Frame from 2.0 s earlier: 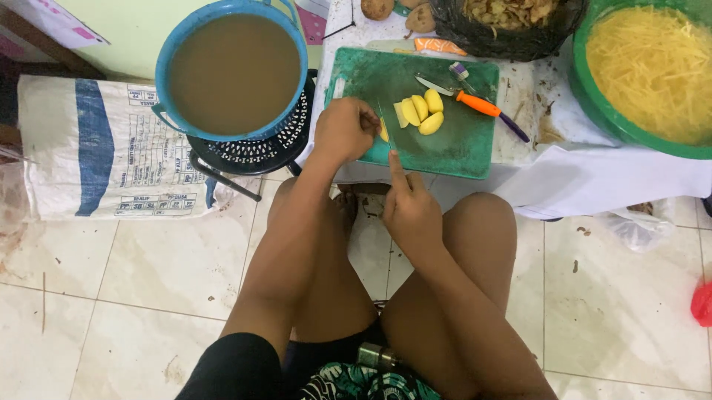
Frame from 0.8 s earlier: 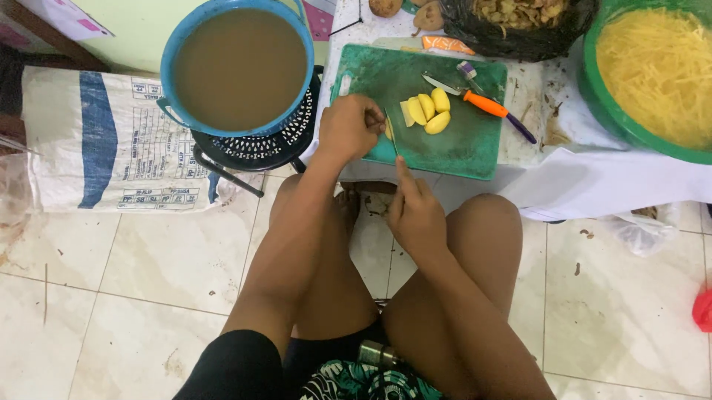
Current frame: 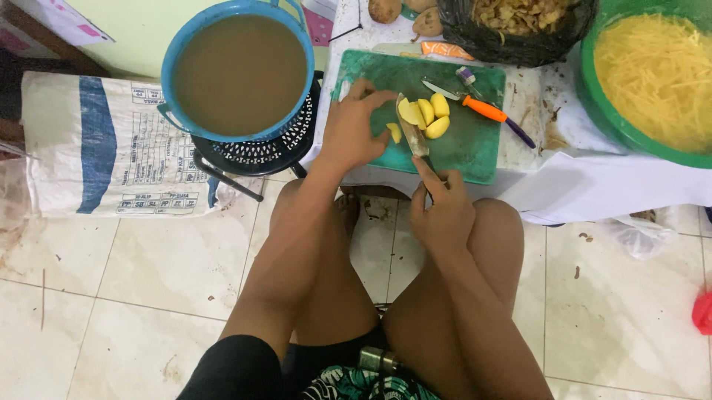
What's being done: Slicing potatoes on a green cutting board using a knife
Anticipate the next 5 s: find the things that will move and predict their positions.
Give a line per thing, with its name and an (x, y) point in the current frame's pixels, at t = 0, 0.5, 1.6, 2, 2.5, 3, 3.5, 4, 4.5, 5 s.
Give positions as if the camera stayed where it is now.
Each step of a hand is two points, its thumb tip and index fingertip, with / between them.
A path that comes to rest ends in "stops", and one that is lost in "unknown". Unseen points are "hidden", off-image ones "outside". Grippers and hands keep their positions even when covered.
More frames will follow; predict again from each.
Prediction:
black-handled kitchen knife: (421, 150) (425, 150) (431, 141) (430, 142) (409, 152) (398, 154) (398, 152) (396, 153) stops
left hand: (387, 132)/(396, 101) (389, 145)/(408, 118) (388, 133)/(390, 135) (387, 138)/(395, 135) (384, 131)/(380, 130) (378, 133)/(382, 136) (376, 132)/(379, 139) stops
right hand: (429, 182)/(413, 155) (432, 180)/(418, 153) (436, 173)/(431, 145) (437, 172)/(429, 144) (415, 181)/(414, 150) (401, 185)/(402, 151) (402, 188)/(401, 152) (401, 192)/(398, 155) (394, 194)/(393, 156) (394, 189)/(393, 152)

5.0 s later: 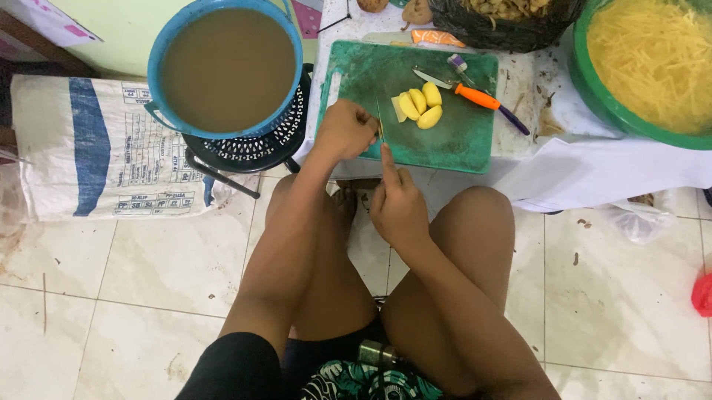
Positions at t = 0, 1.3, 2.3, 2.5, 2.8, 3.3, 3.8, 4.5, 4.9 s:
black-handled kitchen knife: (384, 142) (401, 131) (427, 135) (460, 128) (480, 133) (480, 134) (463, 155) (457, 97) (448, 73)
peeled potato wedge: (418, 100) (418, 100) (418, 100) (418, 100) (425, 105) (424, 104) (375, 61) stops
bunch of potato slices: (405, 106) (405, 106) (405, 106) (405, 106) (405, 106) (405, 106) (405, 106) (405, 106) (398, 91)
left hand: (367, 123)/(370, 136) (373, 106)/(375, 99) (386, 83)/(370, 67) (403, 94)/(405, 73) (415, 110)/(434, 91) (420, 105)/(428, 98) (366, 70)/(371, 53) stops
right hand: (387, 181)/(385, 144) (410, 166)/(396, 134) (440, 174)/(426, 142) (464, 165)/(469, 128) (491, 165)/(499, 130) (493, 166)/(489, 145) (488, 174)/(478, 156) (499, 82)/(479, 80) (491, 68)/(473, 58)

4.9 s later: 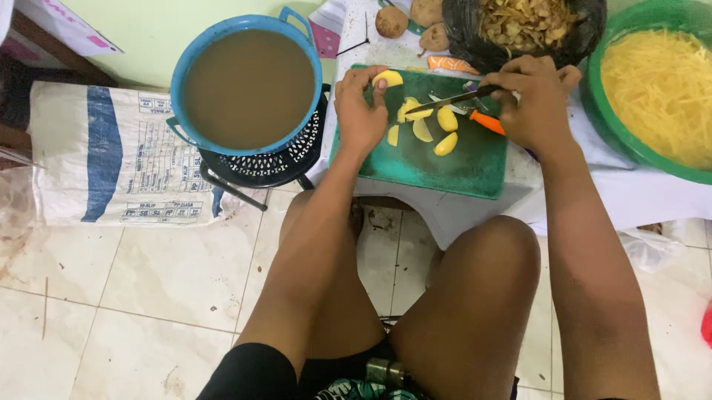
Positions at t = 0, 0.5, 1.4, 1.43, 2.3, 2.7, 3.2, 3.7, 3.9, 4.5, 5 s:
black-handled kitchen knife: (458, 98) (463, 111) (446, 103) (447, 102) (463, 135) (498, 135) (536, 137) (471, 192) (471, 189) (474, 183) (461, 160)
orange-handled paring knife: (473, 114) (473, 114) (473, 114) (473, 114) (469, 116) (517, 124) (553, 131) stops
purple vegetable peeler: (501, 124) (501, 124) hidden hidden (485, 113) (518, 126) (558, 143) (554, 161) stops
small peeled potato piece: (393, 136) (393, 136) (389, 102) (389, 100) hidden hidden hidden hidden hidden hidden hidden
peeled potato wedge: (388, 79) (386, 79) (372, 71) (373, 71) (382, 77) (382, 78) (378, 80) (382, 97) (382, 100) (393, 107) (392, 110)
rounded peeled potato chunk: (447, 118) (447, 118) (438, 94) stops
bunch of potato slices: (416, 113) (413, 111) (402, 93) stops
left hand: (380, 86)/(386, 71) (379, 88)/(384, 72) (366, 80)/(366, 64) (366, 79)/(366, 64) (377, 83)/(379, 69) (376, 84)/(377, 70) (371, 81)/(374, 74) (374, 97)/(378, 95) (374, 99)/(378, 96) (385, 108)/(387, 105) (386, 110)/(389, 105)
right hand: (500, 96)/(484, 86) (504, 97)/(488, 90) (478, 106)/(467, 95) (479, 105)/(467, 94) (482, 136)/(489, 111) (521, 146)/(523, 142) (553, 141)/(570, 135) (464, 203)/(494, 161) (463, 201)/(492, 163) (487, 194)/(499, 159) (466, 182)/(460, 192)

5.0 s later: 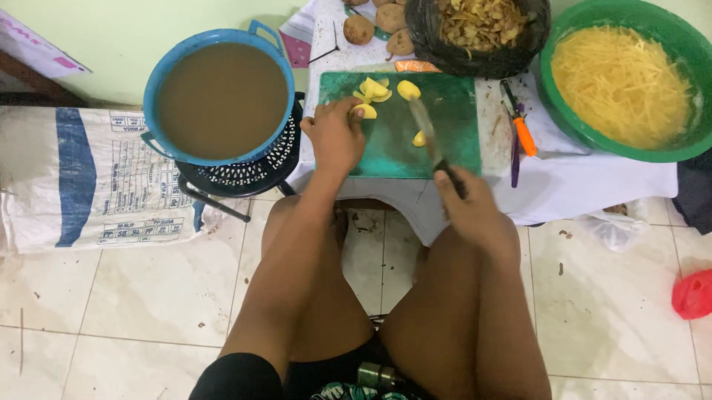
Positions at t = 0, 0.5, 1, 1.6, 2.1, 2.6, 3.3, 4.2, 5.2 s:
black-handled kitchen knife: (435, 153) (434, 144) (393, 153) (391, 145) (391, 147) (391, 144) (391, 153) (394, 166) (403, 158)
peeled potato wedge: (365, 111) (377, 124) (382, 130) stops
peeled potato wedge: (421, 138) (438, 119) (438, 125) stops
thin potato slice: hidden hidden hidden hidden hidden hidden hidden (389, 136) (409, 127)
left hand: (359, 111)/(362, 106) (383, 135)/(372, 129) (374, 128)/(374, 125) (377, 127)/(374, 128) (376, 127)/(374, 129) (376, 126)/(374, 130) (375, 127)/(375, 130) (374, 125)/(375, 128) (395, 143)/(404, 121)
right hand: (441, 174)/(436, 184) (438, 161)/(443, 161) (396, 174)/(400, 149) (390, 184)/(395, 146) (391, 190)/(395, 151) (390, 184)/(394, 146) (391, 192)/(394, 155) (399, 205)/(399, 169) (405, 198)/(405, 165)

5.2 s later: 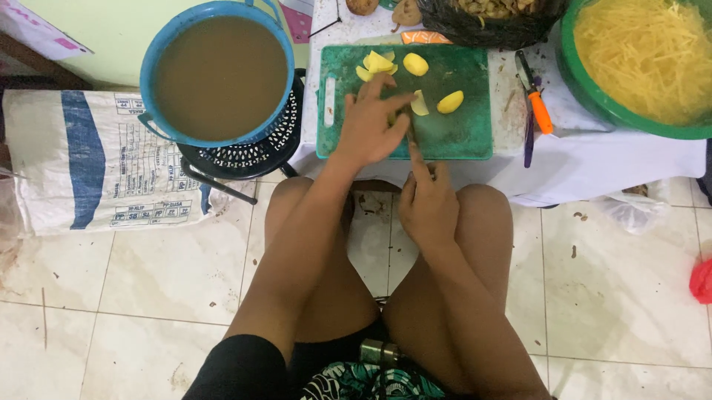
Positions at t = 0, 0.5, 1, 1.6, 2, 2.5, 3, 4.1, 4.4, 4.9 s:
black-handled kitchen knife: (413, 138) (401, 133) (399, 132) (396, 121) (399, 135) (396, 122) (404, 141) (411, 132) (405, 131) (398, 129)
thin potato slice: hidden hidden hidden hidden hidden (396, 109) (401, 119) (422, 95) stops
left hand: (404, 121)/(414, 97) (388, 106)/(388, 105) (384, 105)/(384, 105) (385, 104)/(384, 104) (384, 105)/(384, 105) (384, 104)/(383, 102) (385, 106)/(384, 104) (415, 108)/(414, 83) (384, 106)/(384, 100) (387, 106)/(382, 104)
right hand: (414, 181)/(414, 145) (403, 173)/(405, 136) (400, 177)/(403, 137) (395, 164)/(401, 121) (401, 178)/(403, 140) (396, 163)/(401, 122) (414, 181)/(409, 147) (412, 175)/(410, 139) (407, 165)/(409, 130) (400, 168)/(402, 133)

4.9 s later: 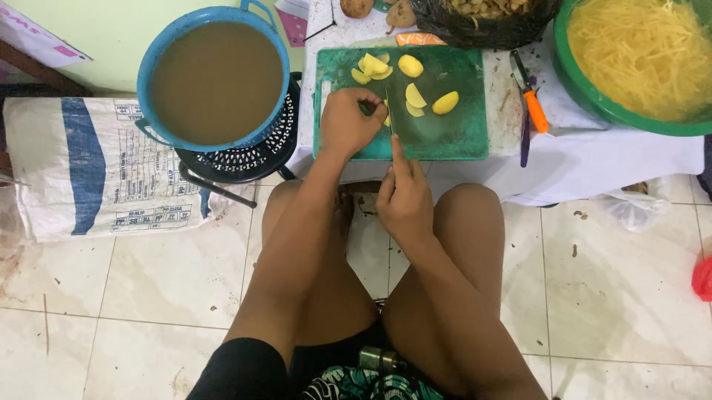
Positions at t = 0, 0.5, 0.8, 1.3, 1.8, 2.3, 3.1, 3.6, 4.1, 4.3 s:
black-handled kitchen knife: (392, 131) (391, 130) (390, 128) (389, 133) (388, 127) (402, 147) (411, 134) (401, 133) (390, 131) (389, 131)
thin potato slice: hidden hidden hidden hidden (388, 113) (398, 124) (413, 92) stops
left hand: (381, 108)/(376, 106) (380, 108)/(376, 108) (380, 107)/(376, 107) (379, 108)/(376, 107) (377, 109)/(376, 108) (378, 110)/(377, 108) (415, 118)/(411, 100) (376, 109)/(380, 104) (377, 106)/(376, 106) (377, 110)/(376, 109)
right hand: (395, 170)/(396, 135) (393, 173)/(396, 134) (392, 169)/(396, 129) (392, 175)/(394, 136) (388, 166)/(392, 128) (405, 184)/(405, 151) (410, 172)/(409, 140) (405, 163)/(406, 130) (391, 169)/(393, 135) (389, 169)/(392, 134)

